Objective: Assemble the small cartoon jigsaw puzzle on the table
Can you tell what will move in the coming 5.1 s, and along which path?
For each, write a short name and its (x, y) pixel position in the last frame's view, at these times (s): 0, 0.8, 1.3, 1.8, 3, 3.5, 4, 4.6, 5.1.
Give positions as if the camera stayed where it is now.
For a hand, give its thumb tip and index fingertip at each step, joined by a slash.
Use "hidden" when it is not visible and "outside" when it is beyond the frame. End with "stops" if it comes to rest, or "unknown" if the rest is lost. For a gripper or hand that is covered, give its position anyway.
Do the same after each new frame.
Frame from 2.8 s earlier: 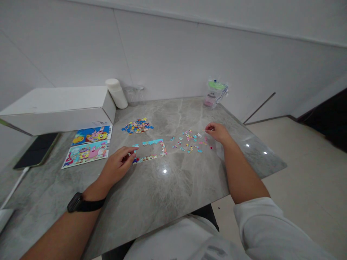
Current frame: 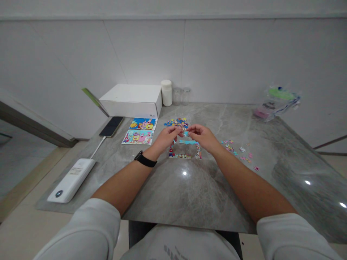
light blue puzzle piece: (185, 134) (182, 133) (174, 141) stops
left hand: (183, 129)/(182, 134) (182, 136)/(180, 139) (173, 137)/(173, 136) (171, 146)/(173, 140) (171, 146)/(176, 141) (171, 146)/(177, 144) (170, 146)/(177, 145) (170, 146)/(177, 145) (171, 142)/(176, 142)
right hand: (186, 134)/(186, 131) (185, 138)/(182, 136) (183, 140)/(180, 140) (179, 143)/(177, 143) (186, 140)/(183, 139) (183, 144)/(183, 141) stops

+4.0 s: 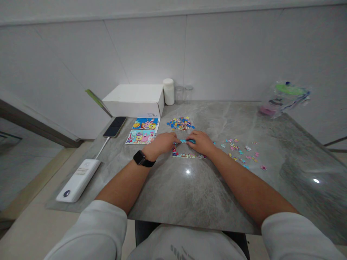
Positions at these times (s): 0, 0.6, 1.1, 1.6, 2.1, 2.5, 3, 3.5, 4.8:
left hand: (173, 146)/(180, 144) (173, 146)/(180, 145) (174, 142)/(179, 141) (175, 144)/(178, 144) (175, 143)/(178, 143) (175, 143)/(178, 143) (176, 142)/(178, 143) (177, 143)/(178, 144) (182, 146)/(184, 145)

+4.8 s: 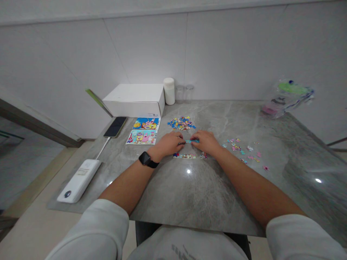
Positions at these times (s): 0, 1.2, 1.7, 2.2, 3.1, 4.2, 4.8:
left hand: (184, 146)/(185, 144) (175, 156)/(177, 146) (175, 156)/(177, 146) (181, 146)/(182, 139) (214, 183)/(211, 182) stops
right hand: (192, 142)/(191, 140) (205, 151)/(200, 143) (204, 151)/(200, 144) (225, 130)/(224, 126) (265, 139)/(261, 138) (251, 143)/(248, 141) (266, 145)/(259, 141)

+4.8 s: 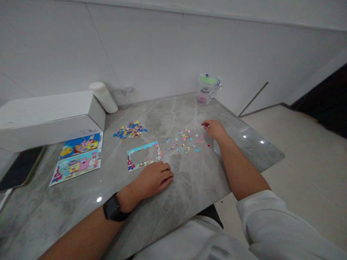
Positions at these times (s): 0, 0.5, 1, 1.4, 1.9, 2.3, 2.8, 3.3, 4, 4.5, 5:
pale pink puzzle piece: hidden (201, 128) (200, 131) (197, 128) (155, 155) (155, 157) (154, 158) (158, 152) (158, 157) stops
left hand: (173, 179)/(173, 179) (173, 179)/(173, 179) (173, 181)/(173, 179) (155, 166)/(155, 163) (147, 170)/(150, 164) (151, 173)/(155, 166) (153, 174)/(156, 164) (154, 173)/(156, 165) (156, 173)/(157, 161) (157, 173)/(157, 161) (157, 177)/(157, 163)
right hand: (205, 128)/(201, 126) (202, 129)/(200, 128) (201, 131)/(200, 129) (197, 128)/(197, 127) (156, 156)/(154, 157) (156, 158)/(155, 159) (155, 158)/(153, 158) (160, 154)/(158, 155) (160, 158)/(159, 157) stops

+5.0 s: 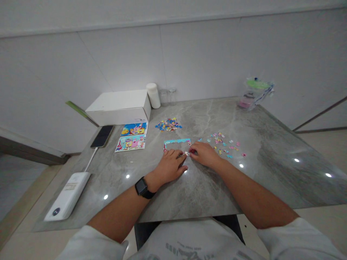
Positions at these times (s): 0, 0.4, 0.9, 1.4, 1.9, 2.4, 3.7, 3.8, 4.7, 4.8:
left hand: (187, 168)/(188, 157) (187, 167)/(187, 156) (186, 166)/(188, 157) (187, 165)/(187, 155) (188, 165)/(187, 155) (167, 150)/(166, 141) (166, 148)/(166, 141) (164, 145)/(164, 140) stops
right hand: (190, 154)/(190, 153) (190, 154)/(188, 152) (189, 155)/(187, 154) (190, 154)/(190, 153) (191, 152)/(190, 152) (193, 147)/(190, 143) (191, 149)/(187, 146) (192, 145)/(188, 141) (226, 131)/(222, 129) (230, 130)/(225, 127)

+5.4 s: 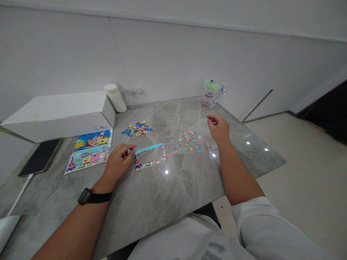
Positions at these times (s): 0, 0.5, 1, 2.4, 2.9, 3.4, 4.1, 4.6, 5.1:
pink puzzle piece: (205, 142) (206, 139) (205, 142) (190, 136) (193, 134) (191, 133) (185, 137) (158, 141) (147, 156)
left hand: (134, 151)/(136, 148) (133, 151)/(135, 147) (133, 151)/(136, 147) (133, 150)/(136, 147) (133, 151)/(136, 148) (133, 151)/(136, 148) (134, 151)/(137, 148) (139, 157)/(143, 156) (144, 165)/(146, 166)
right hand: (209, 120)/(207, 118) (208, 140)/(207, 139) (206, 144)/(206, 144) (192, 138)/(189, 137) (193, 137)/(191, 136) (192, 133)/(192, 133) (188, 137)/(186, 135) (164, 138)/(165, 139) (153, 155)/(151, 156)

